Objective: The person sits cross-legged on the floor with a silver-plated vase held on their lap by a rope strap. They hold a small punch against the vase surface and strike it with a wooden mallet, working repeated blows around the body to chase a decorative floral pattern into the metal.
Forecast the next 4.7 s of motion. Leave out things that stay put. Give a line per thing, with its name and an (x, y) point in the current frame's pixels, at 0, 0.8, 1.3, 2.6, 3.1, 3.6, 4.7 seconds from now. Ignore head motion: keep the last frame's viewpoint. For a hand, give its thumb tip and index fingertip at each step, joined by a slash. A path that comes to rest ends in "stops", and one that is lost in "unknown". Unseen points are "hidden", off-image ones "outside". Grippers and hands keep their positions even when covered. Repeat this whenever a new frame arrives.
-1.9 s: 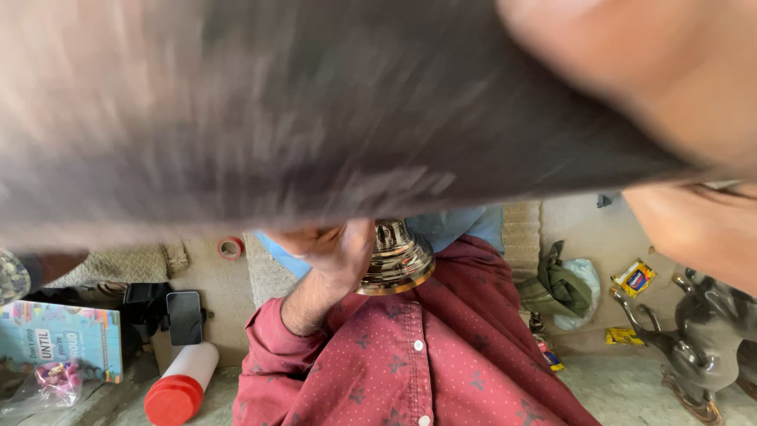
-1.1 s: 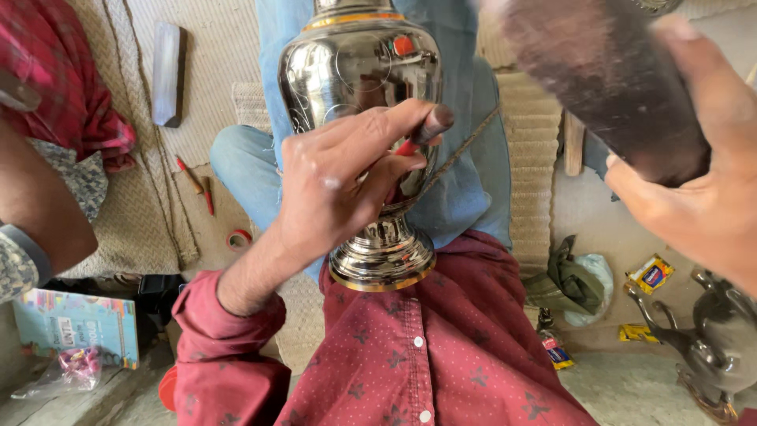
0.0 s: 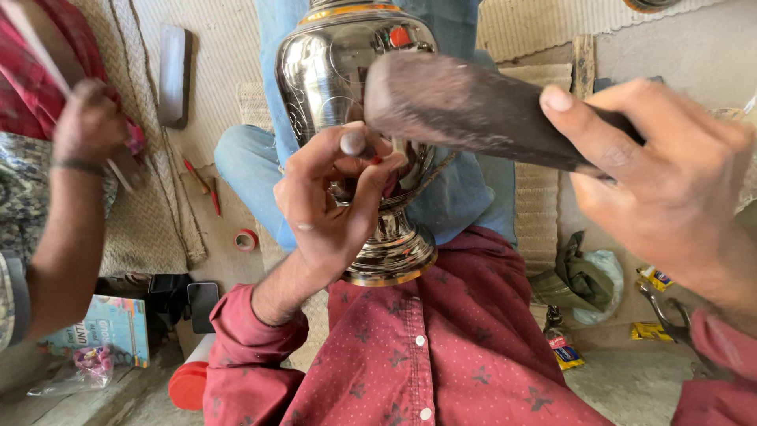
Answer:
dark wooden mallet: (503, 116) (616, 122) (543, 198) (587, 231) (585, 233) (643, 259) (637, 276)
metal punch with red tape: (364, 151) (438, 148) (458, 183) (462, 191) (415, 156) (430, 183) (447, 205)
left hand: (388, 154)/(347, 129) (417, 165)/(446, 123) (427, 192)/(497, 169) (432, 206)/(505, 185) (406, 171)/(433, 128) (403, 191)/(455, 166) (421, 219)/(497, 209)
right hand: (590, 151)/(564, 95) (606, 187)/(632, 101) (537, 233)/(573, 204) (524, 221)/(596, 212) (455, 219)/(505, 184) (556, 237)/(655, 241) (544, 235)/(666, 255)

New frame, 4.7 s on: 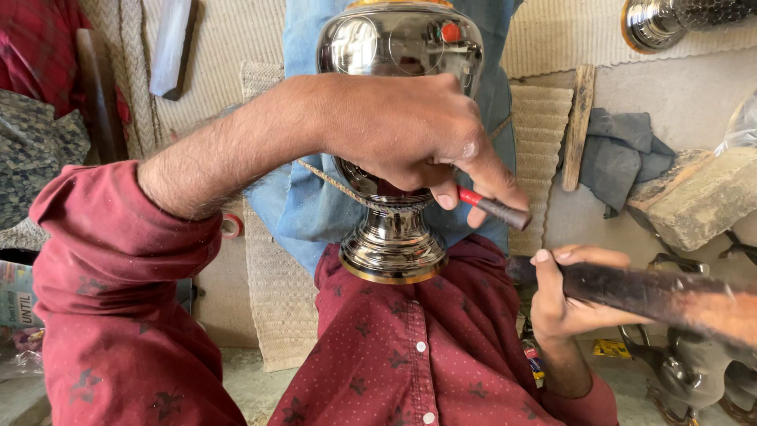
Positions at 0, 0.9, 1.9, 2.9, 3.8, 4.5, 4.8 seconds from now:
dark wooden mallet: (645, 293) (610, 176) (518, 119) (746, 18) (481, 68) outside (642, 67)
metal punch with red tape: (483, 204) (473, 161) hidden (446, 88) hidden (352, 45) (407, 16)
left hand: (451, 216)/(539, 212) (432, 173)/(509, 126) (394, 159)/(377, 147) (425, 117)/(461, 46) (386, 142)/(327, 128) (381, 69)/(342, 16) (416, 49)/outside
right hand: (551, 246)/(677, 275) (604, 206)/(699, 174) (681, 153)/(586, 86) (654, 122)/(695, 59) (676, 29)/(485, 19) (614, 52)/outside (589, 135)/(630, 87)

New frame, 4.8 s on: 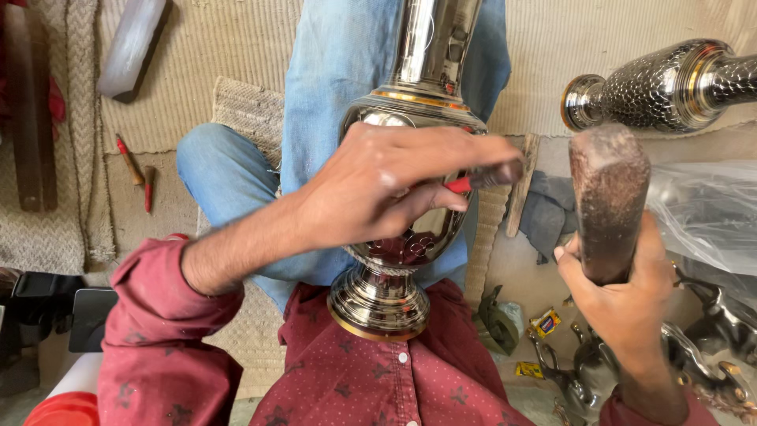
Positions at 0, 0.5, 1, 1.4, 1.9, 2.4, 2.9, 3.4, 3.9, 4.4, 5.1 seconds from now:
dark wooden mallet: (609, 207) (639, 238) (529, 136) (546, 162) (626, 197) (574, 208) (717, 142) (473, 125) (515, 110) (508, 138) (631, 196)
metal punch with red tape: (473, 181) (482, 206) (394, 183) (427, 185) (478, 187) (465, 200) (407, 169) (367, 184) (382, 173) (405, 180) (469, 200)
left hand: (469, 199)/(509, 146) (451, 207)/(524, 173) (417, 182)/(375, 148) (411, 182)/(364, 147) (457, 211)/(510, 161) (448, 207)/(508, 173) (417, 182)/(414, 142) (395, 190)/(353, 174) (406, 186)/(364, 161) (421, 182)/(398, 148) (451, 219)/(493, 177)
right hand: (563, 247)/(599, 220) (607, 256)/(662, 235) (637, 208)/(601, 147) (617, 208)/(601, 139) (625, 260)/(677, 212) (594, 241)/(641, 206) (663, 175)/(679, 169) (614, 157)/(497, 114) (650, 164)/(565, 104) (636, 174)/(581, 108) (593, 251)/(639, 199)

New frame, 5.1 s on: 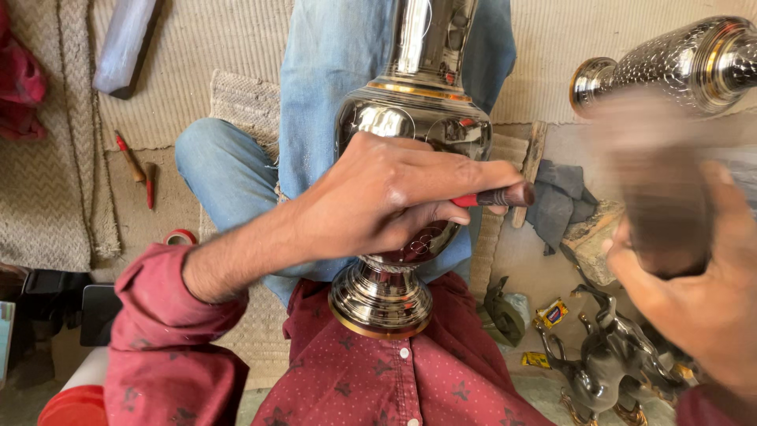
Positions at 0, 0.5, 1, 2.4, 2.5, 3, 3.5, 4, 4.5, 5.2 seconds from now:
dark wooden mallet: (656, 189) (632, 258) (624, 246) (535, 87) (530, 105) (529, 57) (498, 115) (603, 130) (577, 207) (553, 114)
metal punch with red tape: (483, 198) (492, 231) (506, 192) (382, 156) (379, 163) (372, 162) (397, 172) (464, 158) (483, 195) (398, 164)
left hand: (463, 217)/(510, 172) (449, 241)/(535, 221) (478, 220)/(569, 184) (409, 162)/(372, 136) (406, 172)/(363, 151) (411, 168)/(350, 146) (416, 172)/(371, 155) (455, 184)/(470, 127) (455, 206)/(523, 167) (416, 179)/(380, 131)
right hand: (613, 248)/(666, 192) (575, 262)/(645, 246) (567, 260)/(642, 238) (636, 142)/(648, 136) (629, 138)/(640, 129) (633, 147)/(642, 120) (652, 164)/(660, 124) (645, 193)/(657, 139) (585, 231)/(641, 209) (602, 183)/(594, 139)

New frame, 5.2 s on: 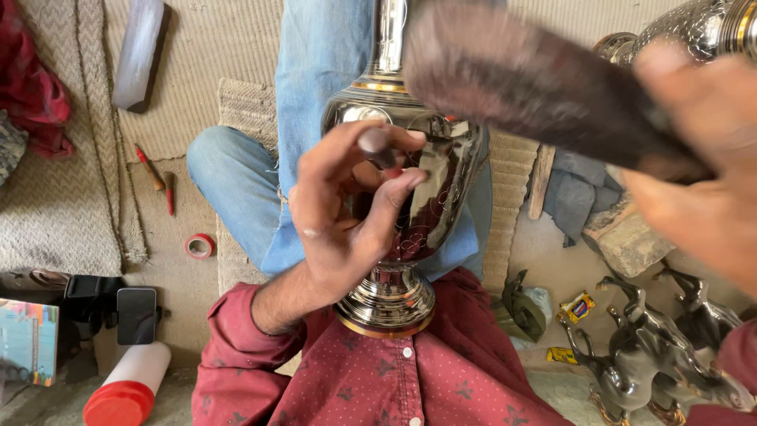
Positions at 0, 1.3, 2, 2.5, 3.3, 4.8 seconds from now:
dark wooden mallet: (562, 95) (649, 271) (659, 316) (676, 300) (689, 255) (706, 243)
metal punch with red tape: (386, 160) (495, 229) (503, 231) (499, 209) (476, 198) (475, 202)
left hand: (408, 174)/(363, 126) (442, 230)/(545, 215) (463, 239)/(562, 238) (460, 235)/(555, 205) (454, 223)/(509, 175) (428, 206)/(515, 177)
right hand: (622, 166)/(608, 119) (578, 255)/(608, 255) (578, 269)/(698, 286) (587, 260)/(708, 268) (601, 254)/(734, 244) (615, 238)/(656, 222)

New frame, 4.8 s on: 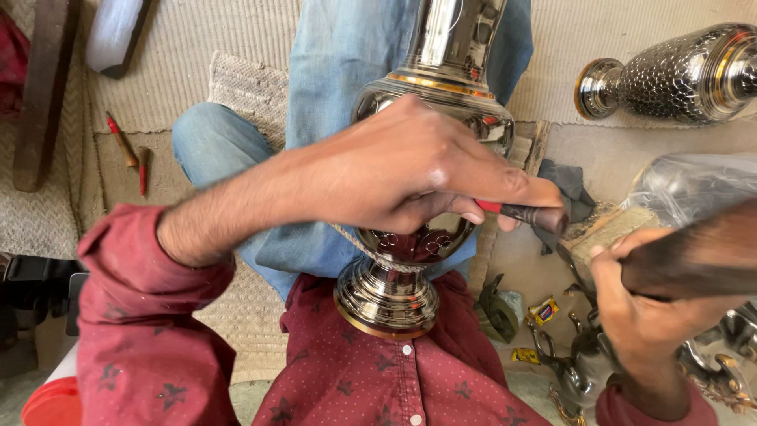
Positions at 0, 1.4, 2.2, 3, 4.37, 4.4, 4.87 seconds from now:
dark wooden mallet: (686, 260) (523, 87) (554, 120) (634, 166) (527, 200) (517, 203) (483, 226)
metal punch with red tape: (511, 211) (378, 145) hidden (539, 160) (225, 97) (220, 124) (276, 210)
left hand: (459, 211)/(558, 190) (418, 164)/(364, 128) (446, 154)/(419, 131) (510, 181)/(580, 131) (263, 117)/(233, 65) (246, 131)/(213, 83) (282, 217)/(274, 184)
right hand: (604, 251)/(644, 239) (653, 120)/(597, 34) (647, 149)/(647, 77) (609, 220)/(669, 168) (497, 214)/(555, 184) (490, 216)/(543, 183) (479, 209)/(511, 182)

